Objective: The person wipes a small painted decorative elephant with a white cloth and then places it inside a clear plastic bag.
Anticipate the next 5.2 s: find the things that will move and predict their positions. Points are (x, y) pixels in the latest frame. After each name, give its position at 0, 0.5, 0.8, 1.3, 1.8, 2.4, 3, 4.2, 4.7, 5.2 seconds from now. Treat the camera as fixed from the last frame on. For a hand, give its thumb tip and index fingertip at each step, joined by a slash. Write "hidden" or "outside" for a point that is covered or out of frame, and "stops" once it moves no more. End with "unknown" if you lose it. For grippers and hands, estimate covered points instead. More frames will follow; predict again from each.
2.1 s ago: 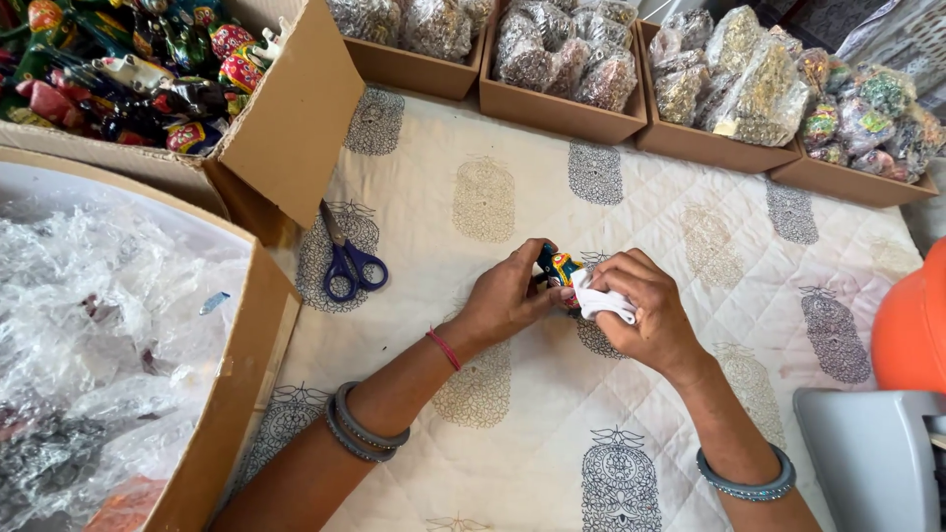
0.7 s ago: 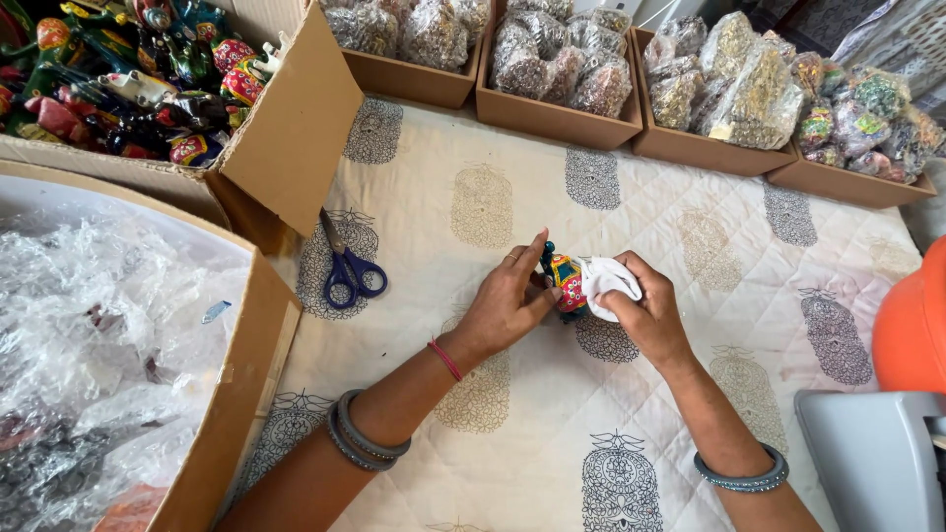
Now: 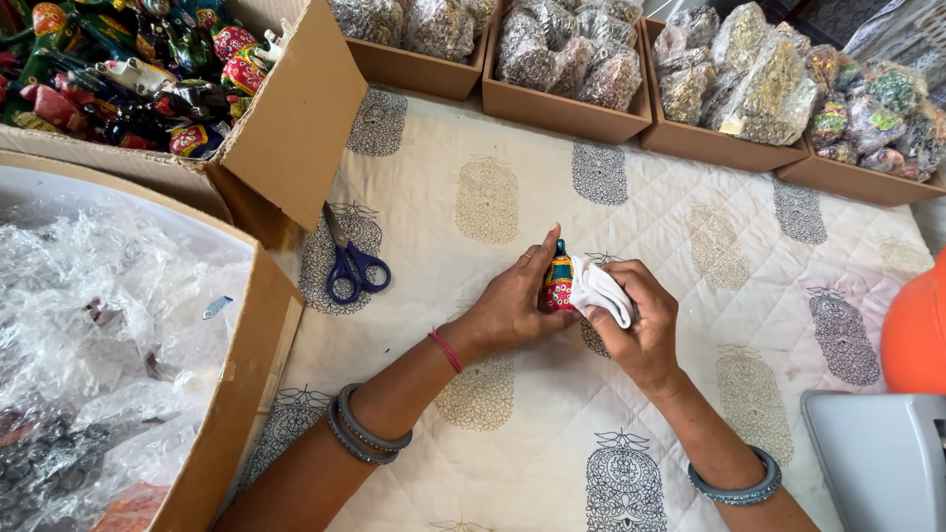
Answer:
white wiping cloth: (600, 291) (596, 289) (600, 284) (608, 281) (601, 296) (577, 320) (607, 282) (604, 291) stops
left hand: (576, 324)/(551, 224) (573, 323)/(551, 223) (565, 322)/(554, 224) (572, 328)/(566, 232) (570, 334)/(564, 233) (569, 339)/(568, 243) (560, 330)/(570, 249) (556, 320)/(568, 258) (554, 319)/(569, 262) (552, 321)/(568, 268)
right hand: (596, 307)/(597, 282) (592, 305)/(596, 277) (599, 300)/(598, 275) (607, 292)/(618, 261) (600, 304)/(594, 291) (582, 335)/(569, 317) (603, 294)/(597, 270) (597, 301)/(587, 286) stops

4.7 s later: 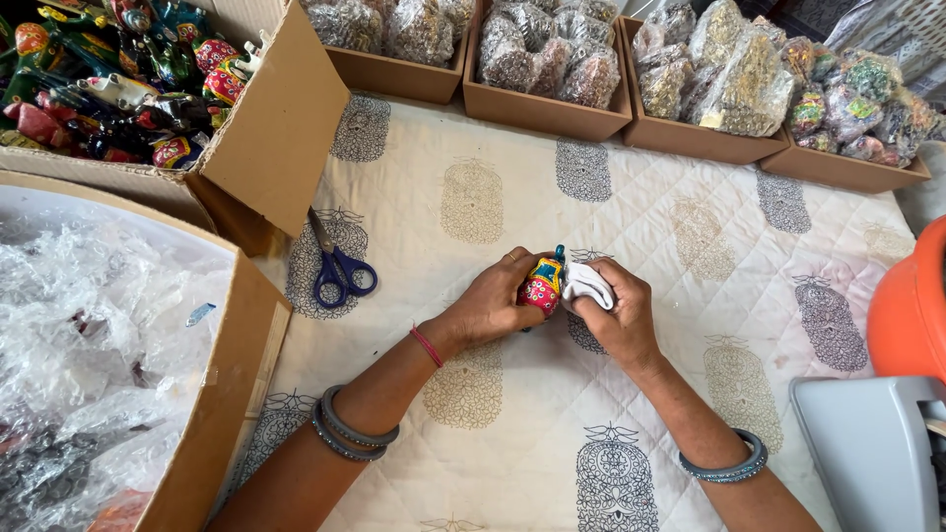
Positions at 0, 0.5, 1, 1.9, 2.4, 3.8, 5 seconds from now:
small painted elephant figurine: (542, 284) (541, 285) (538, 289) (538, 255) (554, 257) (648, 274) (648, 274)
white wiping cloth: (587, 287) (587, 288) (571, 284) (574, 293) (632, 254) (562, 273) (353, 289)
left hand: (539, 316)/(553, 258) (537, 318)/(552, 264) (542, 314)/(542, 282) (533, 281)/(531, 223) (532, 280)/(547, 232) (518, 328)/(526, 315) (422, 249)/(407, 234)
right hand: (581, 297)/(575, 278) (581, 296)/(577, 280) (574, 299)/(566, 272) (574, 302)/(573, 286) (624, 263)/(621, 253) (560, 286)/(566, 254) (670, 452)/(671, 441)

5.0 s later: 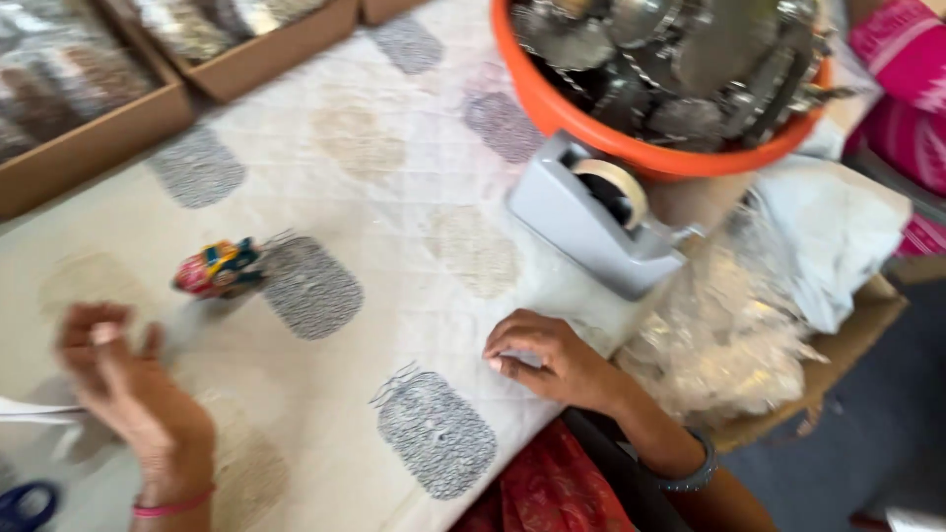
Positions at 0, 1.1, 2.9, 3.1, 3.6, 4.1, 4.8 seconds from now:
crumpled bunch of clear plastic bags: (717, 325) (717, 325) (717, 325) (717, 325) (826, 405) (826, 403) (877, 358)
left hand: (106, 329)/(97, 314) (280, 254)/(263, 230) unknown
right hand: (493, 370)/(490, 359) (877, 342)/(875, 338) (843, 359)/(860, 339) (814, 406)/(836, 379) outside (922, 350)/(917, 353) (913, 415)/(903, 389)

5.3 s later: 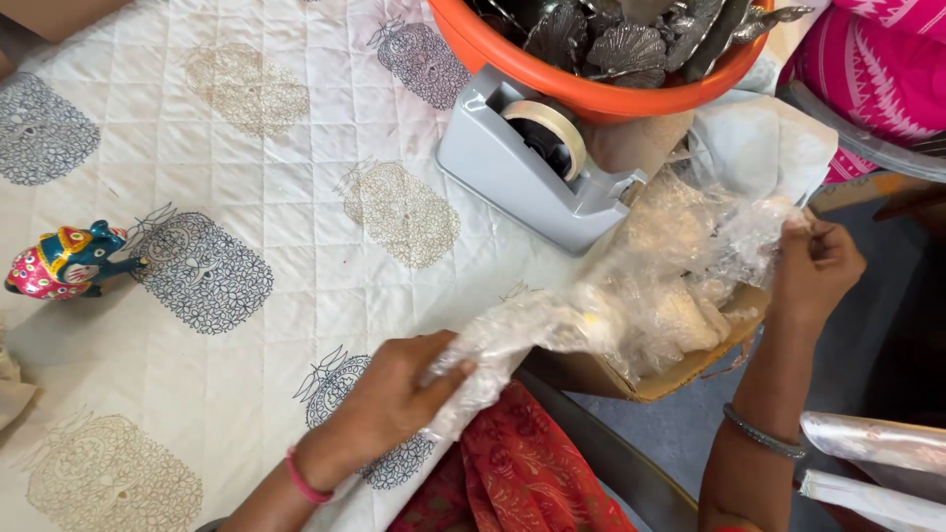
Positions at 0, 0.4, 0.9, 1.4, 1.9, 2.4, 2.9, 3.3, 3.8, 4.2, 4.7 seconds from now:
clear plastic bag: (520, 337) (503, 310) (468, 314) (464, 311) (371, 299) (246, 262) (212, 251) (164, 279) (147, 315) (142, 286) (145, 315)
crumpled bunch of clear plastic bags: (695, 266) (671, 291) (641, 286) (641, 286) (641, 286) hidden hidden hidden hidden hidden hidden
left hand: (472, 366)/(463, 354) (443, 327)/(467, 328) (420, 338)/(445, 336) (416, 339)/(436, 331) (368, 382)/(354, 340) (217, 372)/(235, 359) (191, 378)/(109, 355) (214, 374)/(146, 358) (145, 365)/(174, 344) (50, 395)/(67, 355) (132, 360)/(136, 338)
right hand: (796, 221)/(798, 230) (711, 287)/(716, 279) (707, 270)/(718, 255) (705, 273)/(700, 257) (392, 349)/(404, 296) (293, 257)/(282, 257) (272, 247)/(258, 247) (276, 328)/(275, 311) (217, 329)/(176, 270) (258, 210)/(228, 187) (206, 339)/(194, 314)

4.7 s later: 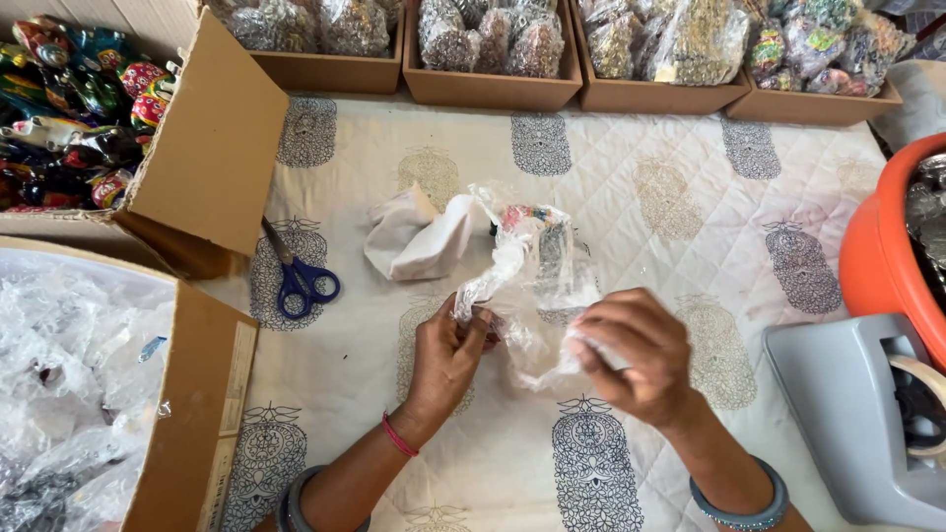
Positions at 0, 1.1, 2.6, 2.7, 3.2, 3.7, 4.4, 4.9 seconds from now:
clear plastic bag: (532, 296) (516, 316) (547, 354) (548, 352) (570, 366) (556, 354) (577, 319) (559, 331)
left hand: (489, 309)/(490, 297) (438, 294)/(446, 282) (493, 347)/(497, 316) (503, 349)/(501, 302) (507, 330)/(500, 312) (474, 298)/(473, 303) (514, 346)/(522, 299) (522, 360)/(517, 330)
right hand: (571, 341)/(580, 322) (609, 367)/(605, 342) (578, 306)/(575, 300) (595, 295)/(592, 292) (604, 293)/(602, 290) (593, 294)/(597, 292) (637, 303)/(702, 237) (564, 334)/(570, 322)

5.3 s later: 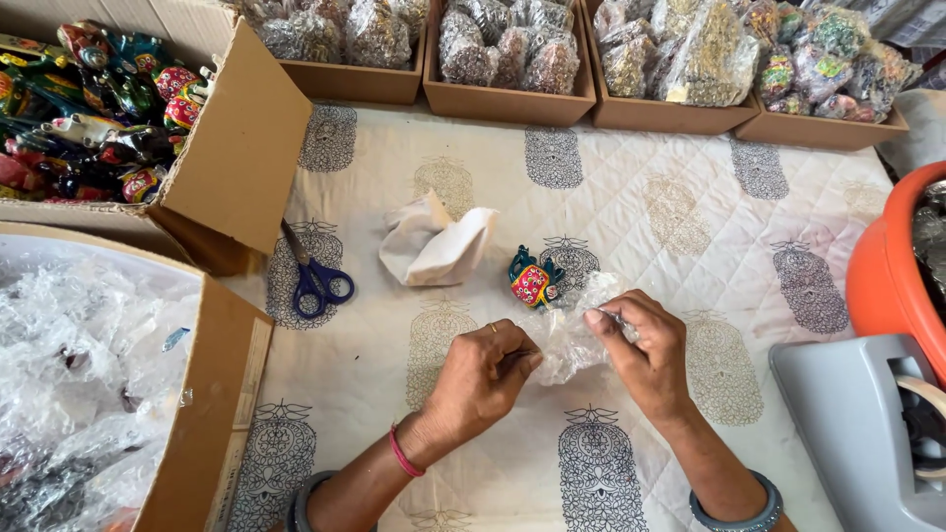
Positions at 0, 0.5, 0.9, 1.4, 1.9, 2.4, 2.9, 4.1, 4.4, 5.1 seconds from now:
clear plastic bag: (573, 337) (599, 318) (590, 310) (566, 330) (564, 333) (550, 329) (556, 303) (497, 292) (533, 317) (536, 330)
left hand: (534, 359)/(527, 358) (528, 357)/(525, 357) (526, 351)/(528, 342) (521, 353)/(518, 352) (520, 347)/(512, 347) (499, 314)/(499, 276) (522, 313)/(519, 298) (392, 236)/(378, 211) (509, 330)/(556, 285) (506, 303)/(524, 233)
right hand: (591, 314)/(597, 320) (656, 274)/(649, 278) (608, 330)/(635, 281) (569, 348)/(587, 348) (592, 317)/(607, 323) (593, 324)/(592, 311) (567, 321)/(601, 259) (577, 337)/(578, 319) (576, 357)/(570, 341) (609, 336)/(601, 318)

